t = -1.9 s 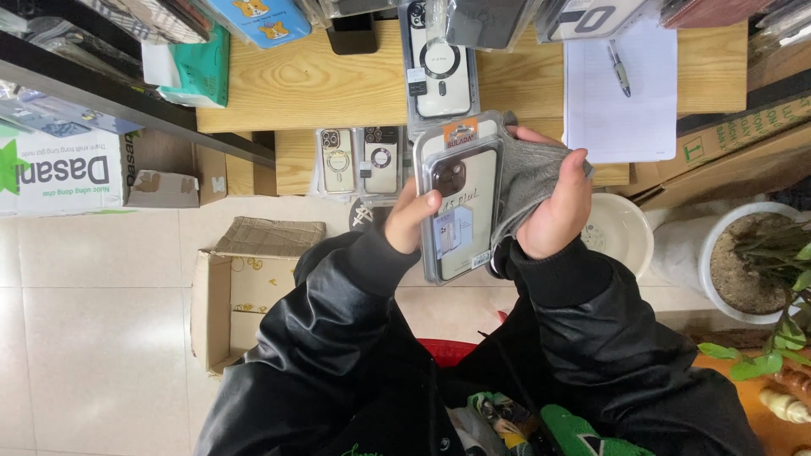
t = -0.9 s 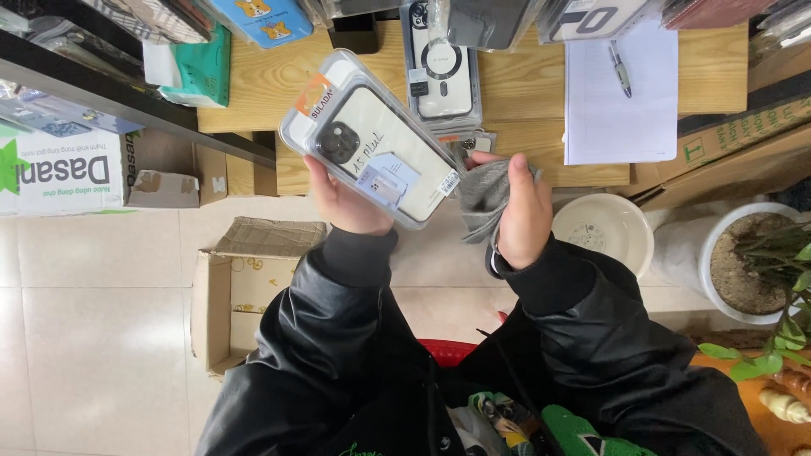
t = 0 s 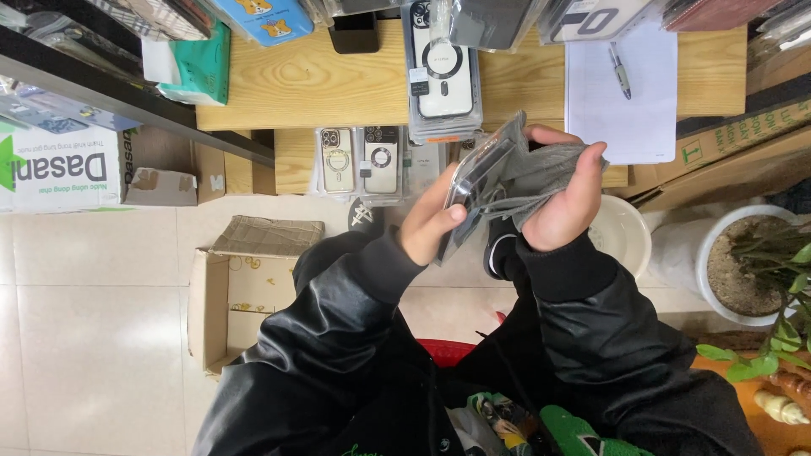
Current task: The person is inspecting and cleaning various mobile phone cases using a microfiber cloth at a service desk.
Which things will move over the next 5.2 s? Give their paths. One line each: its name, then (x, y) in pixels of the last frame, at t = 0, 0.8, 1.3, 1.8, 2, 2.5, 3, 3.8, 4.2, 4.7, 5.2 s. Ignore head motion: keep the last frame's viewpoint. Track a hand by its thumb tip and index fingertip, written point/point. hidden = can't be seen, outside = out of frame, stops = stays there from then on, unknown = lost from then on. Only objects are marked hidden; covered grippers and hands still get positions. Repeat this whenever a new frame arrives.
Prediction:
packaged clear Sulada phone case: (482, 184) (443, 183) (416, 166) (462, 210) (456, 188) (412, 153) (458, 210) (449, 173) (471, 200) (477, 209) (476, 215)
gray microfiber cloth: (539, 180) (472, 171) (427, 204) (508, 151) (535, 151) (410, 199) (475, 158) (468, 206) (498, 219) (513, 232) (521, 203)
left hand: (469, 206)/(490, 157) (399, 147)/(464, 133) (358, 139)/(421, 124) (458, 156)/(501, 168) (427, 141)/(481, 138) (353, 149)/(417, 111) (443, 170)/(485, 153) (442, 189)/(451, 121) (470, 247)/(480, 156) (477, 252)/(489, 166) (470, 268)/(489, 175)
right hand: (602, 150)/(535, 135) (471, 249)/(441, 183) (395, 284)/(372, 220) (520, 184)/(517, 115) (599, 119)/(566, 108) (391, 280)/(383, 211) (458, 227)/(470, 145) (482, 262)/(458, 193) (512, 256)/(491, 195) (526, 260)/(498, 212) (540, 167)/(513, 164)

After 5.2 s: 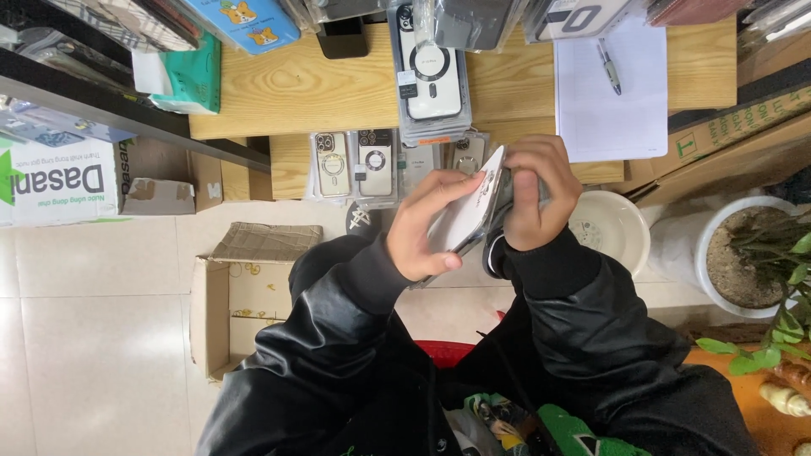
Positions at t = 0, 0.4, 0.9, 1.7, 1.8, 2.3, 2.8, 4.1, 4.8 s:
packaged clear Sulada phone case: (465, 217) (451, 200) (456, 213) (459, 211) (455, 217) (438, 211) (353, 148) (412, 235) (403, 228)
gray microfiber cloth: (509, 203) (502, 174) (491, 206) (504, 194) (501, 194) (458, 162) (402, 220) (489, 193) (488, 195)
left hand: (460, 269)/(477, 176) (452, 222)/(460, 153) (465, 231)/(476, 163) (454, 248)/(476, 172) (446, 242)/(475, 165) (416, 175)/(468, 150) (293, 142)/(358, 96) (374, 192)/(453, 214) (369, 181)/(463, 208)
right hand: (526, 167)/(500, 165) (546, 237)/(496, 191) (500, 227)/(475, 198) (539, 141)/(507, 165) (539, 137)/(505, 157) (421, 242)/(432, 166) (390, 293)/(360, 249) (516, 226)/(459, 178) (517, 225)/(459, 190)

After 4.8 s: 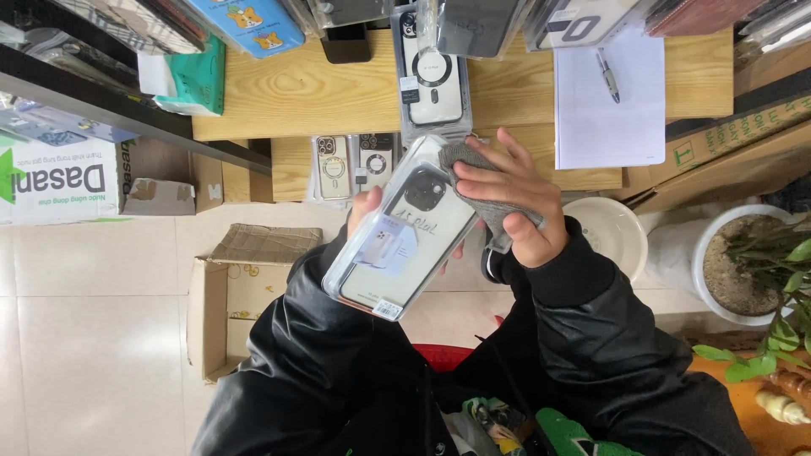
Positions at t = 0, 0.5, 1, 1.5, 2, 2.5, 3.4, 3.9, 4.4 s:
packaged clear Sulada phone case: (403, 228) (415, 236) (398, 217) (444, 208) (457, 231) (459, 221) (356, 138) (459, 188) (363, 142)
gray microfiber cloth: (488, 196) (490, 200) (506, 210) (513, 175) (499, 189) (508, 191) (455, 226) (508, 150) (449, 202)
left hand: (370, 181)/(463, 209) (374, 185)/(467, 199) (336, 189)/(453, 169) (449, 214)/(473, 144) (467, 246)/(482, 173) (452, 224)/(487, 171) (299, 137)/(332, 105) (401, 172)/(432, 192) (332, 142)/(366, 127)
right hand: (516, 226)/(459, 191) (529, 222)/(464, 196) (551, 197)/(480, 189) (570, 211)/(511, 138) (516, 202)/(485, 151) (526, 147)/(494, 129) (452, 196)/(441, 178) (533, 170)/(513, 116) (465, 213)/(432, 176)

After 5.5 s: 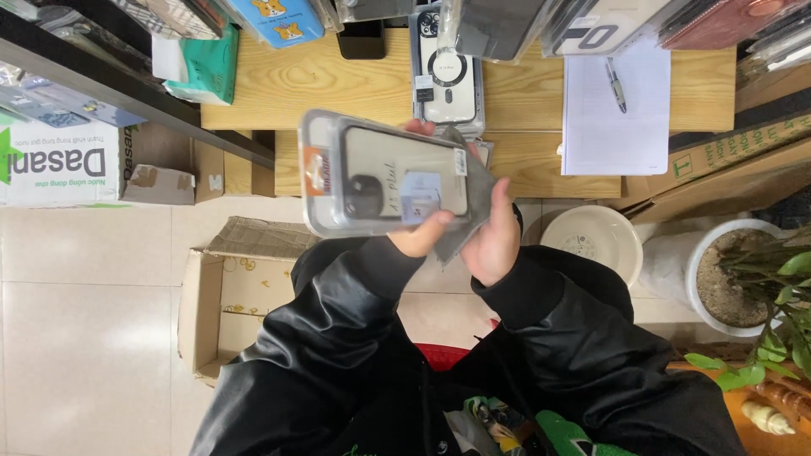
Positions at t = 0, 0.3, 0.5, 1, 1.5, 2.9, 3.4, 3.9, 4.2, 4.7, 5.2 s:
packaged clear Sulada phone case: (387, 175) (367, 188) (338, 176) (370, 178) (320, 167) (394, 124) (443, 115) (499, 184) (519, 197) (498, 192) (500, 227)
gray microfiber cloth: (471, 203) (459, 222) (446, 230) (465, 215) (436, 229) (427, 218) (469, 204) (524, 183) (589, 166) (535, 167) (542, 179)
left hand: (460, 214)/(397, 138) (461, 191)/(380, 144) (432, 175)/(337, 144) (451, 194)/(366, 140) (410, 171)/(318, 132) (418, 148)/(371, 105) (459, 212)/(418, 110) (491, 272)/(476, 144) (491, 280)/(495, 158) (485, 264)/(477, 140) (517, 272)/(492, 161)
right hand: (509, 176)/(465, 144) (501, 185)/(452, 158) (486, 197)/(442, 174) (499, 172)/(446, 150) (472, 201)/(428, 179) (421, 265)/(408, 212) (479, 254)/(457, 191) (516, 230)/(512, 162) (629, 157)/(597, 115) (529, 216)/(511, 157) (577, 172)/(524, 151)

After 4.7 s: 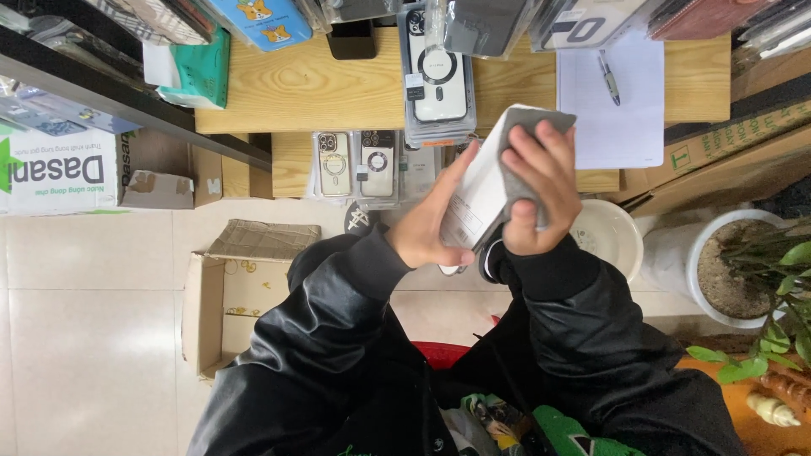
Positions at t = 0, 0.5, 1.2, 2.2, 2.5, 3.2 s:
packaged clear Sulada phone case: (492, 190) (495, 225) (449, 160) (433, 173) (456, 222) (387, 138)
gray microfiber cloth: (526, 165) (534, 176) (510, 157) (435, 204) (476, 177) (417, 224)
left hand: (479, 262)/(470, 138) (512, 270)/(486, 159) (396, 151)/(399, 127) (383, 158)/(436, 126) (425, 170)/(459, 134) (334, 138)/(358, 112)
right hand: (520, 214)/(503, 155) (568, 168)/(516, 148) (517, 144)/(496, 129) (393, 278)/(387, 208) (429, 238)/(440, 162) (410, 298)/(382, 233)

